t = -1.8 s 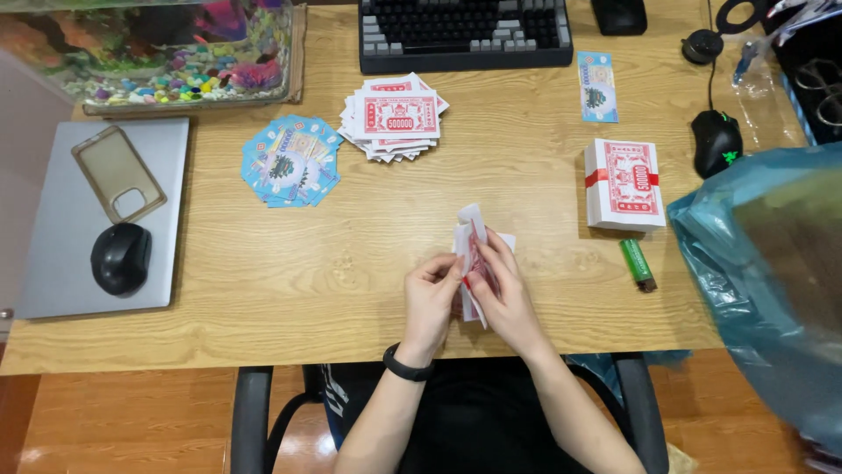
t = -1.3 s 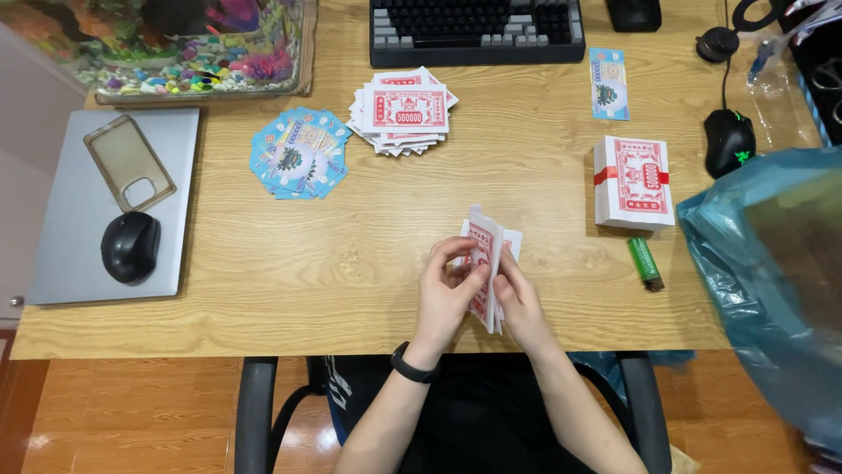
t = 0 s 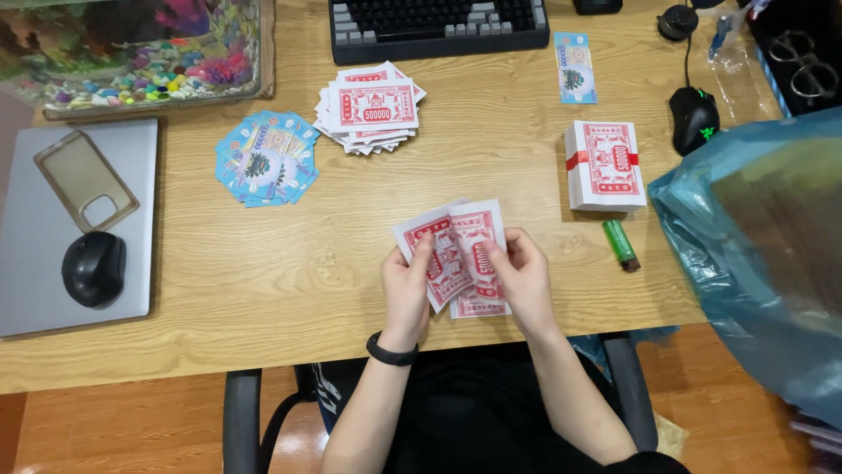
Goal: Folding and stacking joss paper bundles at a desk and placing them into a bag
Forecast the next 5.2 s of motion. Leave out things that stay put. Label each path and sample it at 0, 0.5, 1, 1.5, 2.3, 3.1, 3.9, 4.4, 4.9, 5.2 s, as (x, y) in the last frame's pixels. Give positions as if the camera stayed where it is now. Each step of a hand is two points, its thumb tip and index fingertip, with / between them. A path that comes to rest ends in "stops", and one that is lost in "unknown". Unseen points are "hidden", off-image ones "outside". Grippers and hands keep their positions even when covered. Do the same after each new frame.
stack of red-and-white joss paper: (443, 255) (464, 239) (459, 239) (451, 242) (455, 249) (461, 259) (446, 265) (448, 247) (465, 244) (463, 243)
left hand: (428, 234)/(432, 237) (448, 234)/(450, 223) (457, 246)/(450, 228) (439, 242)/(441, 234) (451, 247)/(441, 224) (450, 251)/(444, 231) (422, 243)/(428, 232) (425, 247)/(430, 238) (451, 259)/(459, 236) (463, 256)/(446, 226)
right hand: (482, 245)/(484, 242) (464, 246)/(500, 211) (462, 249)/(460, 228) (459, 259)/(460, 234) (462, 259)/(452, 247) (451, 267)/(452, 266) (454, 261)/(456, 257) (448, 267)/(443, 249) (469, 252)/(472, 251) (464, 258)/(473, 256)

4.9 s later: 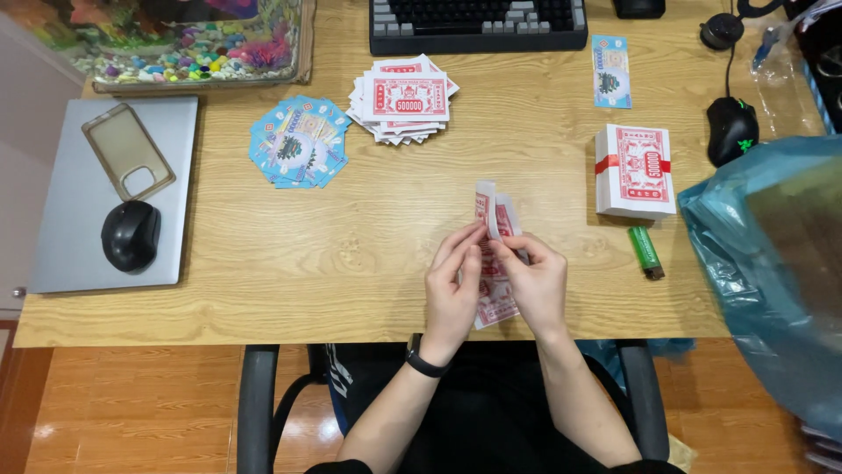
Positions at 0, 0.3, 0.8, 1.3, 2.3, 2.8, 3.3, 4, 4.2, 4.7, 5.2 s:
stack of red-and-white joss paper: (491, 234) (488, 234) (482, 245) (471, 246) (482, 246) (476, 249) (477, 252) (475, 250) (476, 250) (475, 249) (467, 244)
left hand: (476, 247)/(486, 226) (487, 246)/(472, 216) (460, 234)/(468, 217) (463, 231)/(471, 242) (473, 245)/(479, 242) (463, 234)/(474, 241) (463, 249)/(418, 202) (462, 238)/(467, 256) (459, 238)/(462, 266) (458, 239)/(476, 267) (472, 251)/(470, 225)
right hand: (493, 244)/(496, 243) (487, 249)/(496, 248) (481, 253)/(482, 247) (486, 248)/(490, 248) (485, 253)/(493, 257) (488, 247)/(491, 253) (490, 241)/(495, 252) (488, 248)/(494, 250) (498, 243)/(507, 251) (480, 249)/(479, 241) (506, 244)/(521, 213)

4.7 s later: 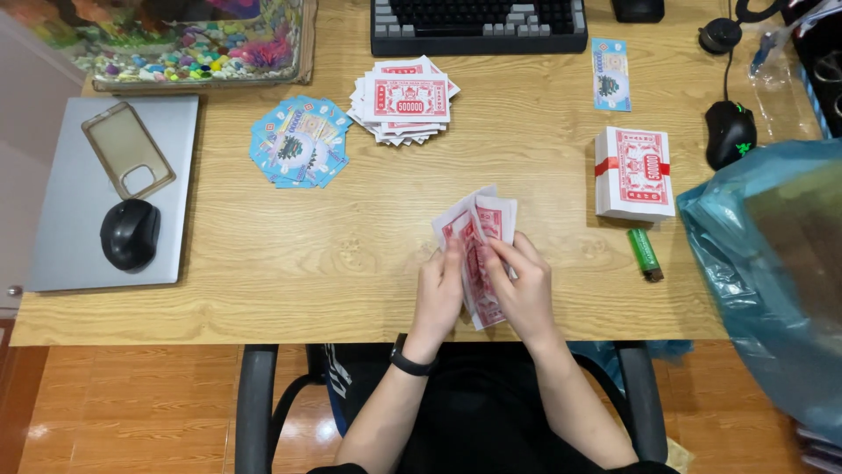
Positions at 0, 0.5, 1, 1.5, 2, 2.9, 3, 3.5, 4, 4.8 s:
stack of red-and-white joss paper: (475, 250) (467, 245) (442, 252) (439, 253) (415, 262) stops
thin bunch of red-and-white joss paper: hidden (504, 233) (511, 235) (514, 253) (457, 246) (432, 226) (433, 228) (464, 232) (457, 255) (425, 184)
left hand: (457, 240)/(475, 268) (471, 252)/(469, 227) (437, 249)/(443, 221) (432, 252)/(443, 225) (403, 264)/(402, 236) (430, 274)/(431, 252) (430, 276)/(432, 252) (433, 277)/(434, 253) (430, 255)/(437, 246) (382, 208)/(368, 183)
right hand: (479, 250)/(478, 242) (506, 245)/(521, 214) (519, 240)/(547, 201) (500, 258)/(506, 236) (462, 249)/(462, 226) (436, 248)/(444, 223) (438, 248)/(445, 223) (461, 238)/(472, 222) (453, 264)/(446, 243) (450, 220)/(454, 233)

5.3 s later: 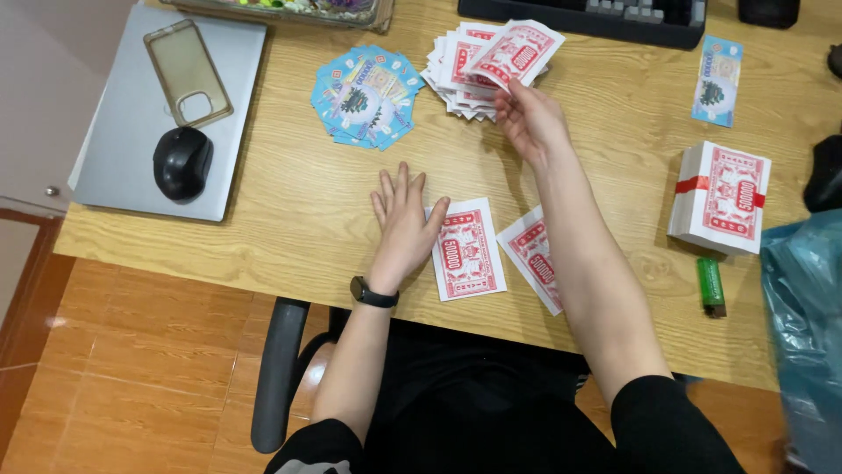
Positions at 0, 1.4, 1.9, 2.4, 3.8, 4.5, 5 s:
stack of red-and-white joss paper: (464, 249) (484, 261) (472, 261) (507, 257) (513, 263) (501, 269) (516, 281)
thin bunch of red-and-white joss paper: (516, 55) (493, 71) stops
single red-and-white joss paper sheet: (542, 258) (559, 243) (562, 235) (562, 235) (513, 265) hidden hidden
green lighter: (710, 286) (710, 286) (710, 286) (710, 286) (710, 286) (722, 287) (654, 252)
left hand: (444, 200)/(423, 176) (468, 240)/(459, 213) (463, 220)/(459, 224) (507, 242)/(503, 241) (482, 229)/(514, 201) (480, 241)/(491, 202) (499, 241)/(512, 210)
right hand: (507, 81)/(505, 87) (564, 223)/(572, 208) (528, 254)/(526, 227) (529, 259)/(542, 236) (513, 333)/(519, 297) (719, 299)/(756, 280) (642, 258)/(651, 241)

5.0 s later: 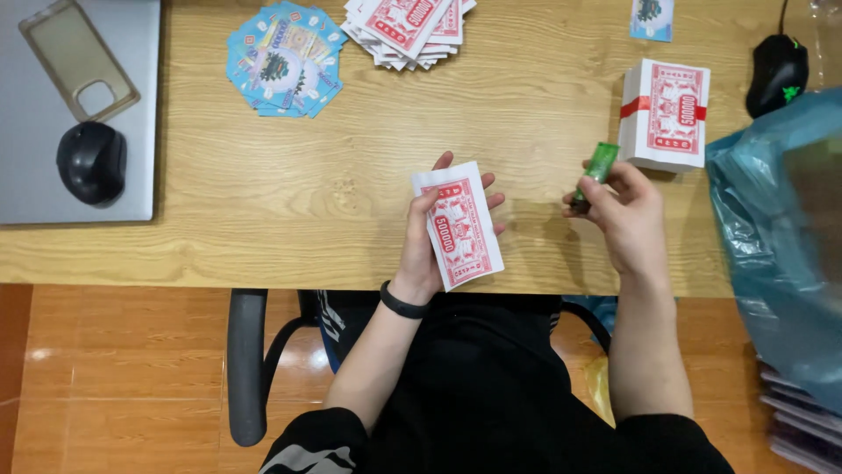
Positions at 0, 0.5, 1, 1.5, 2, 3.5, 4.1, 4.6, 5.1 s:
stack of red-and-white joss paper: (458, 226) (460, 225) (446, 222) (453, 217) (446, 229) (440, 214) (432, 218) (440, 238) (449, 221)
green lighter: (593, 176) (561, 165) (465, 237) (449, 230) (461, 234) (442, 218) (432, 223) (452, 256) (449, 226)
left hand: (434, 188)/(447, 154) (418, 177)/(455, 154) (418, 184)/(457, 160) (410, 177)/(456, 143) (435, 182)/(484, 159) (392, 172)/(413, 126) (382, 178)/(414, 133) (403, 187)/(451, 152) (394, 185)/(415, 140)
right hand: (582, 184)/(590, 165) (555, 162)/(551, 156) (471, 238)/(461, 220) (447, 246)/(454, 230) (459, 252)/(456, 233) (440, 229)/(443, 208) (433, 234)/(435, 217) (460, 258)/(446, 243) (448, 238)/(456, 226)

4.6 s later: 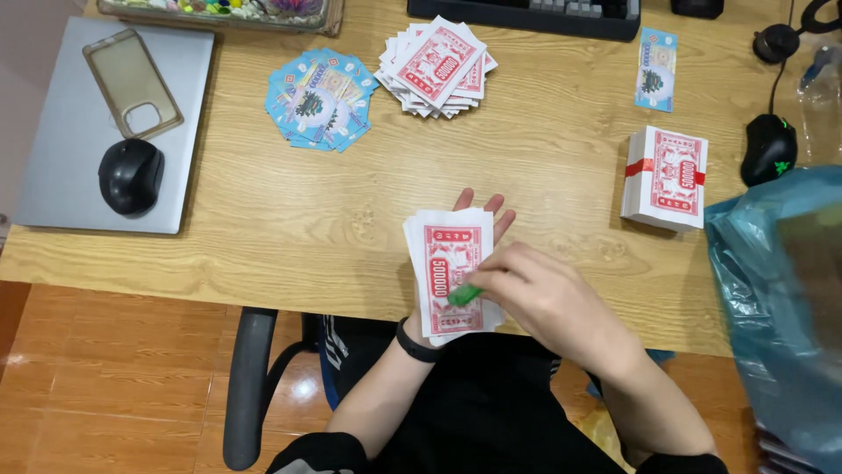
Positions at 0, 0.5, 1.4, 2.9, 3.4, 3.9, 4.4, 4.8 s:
stack of red-and-white joss paper: (453, 274) (465, 258) (461, 260) (461, 265) (478, 237) (511, 216) (545, 230) (545, 237)
green lighter: (470, 292) (465, 264) (459, 282) (450, 265) (519, 245) hidden hidden hidden
left hand: (422, 223)/(468, 195) (417, 222)/(438, 181) (400, 224)/(433, 180) (429, 226)/(460, 225) (458, 246)/(459, 231) (484, 228)/(483, 212) (494, 198)/(496, 174) (486, 206)/(493, 192)
right hand: (476, 295)/(465, 279) (463, 275)/(471, 264) (457, 291)/(462, 276) (448, 274)/(450, 254) (509, 251)/(514, 234) (562, 244)/(553, 211) (546, 234)/(549, 225) (548, 238)/(548, 228)

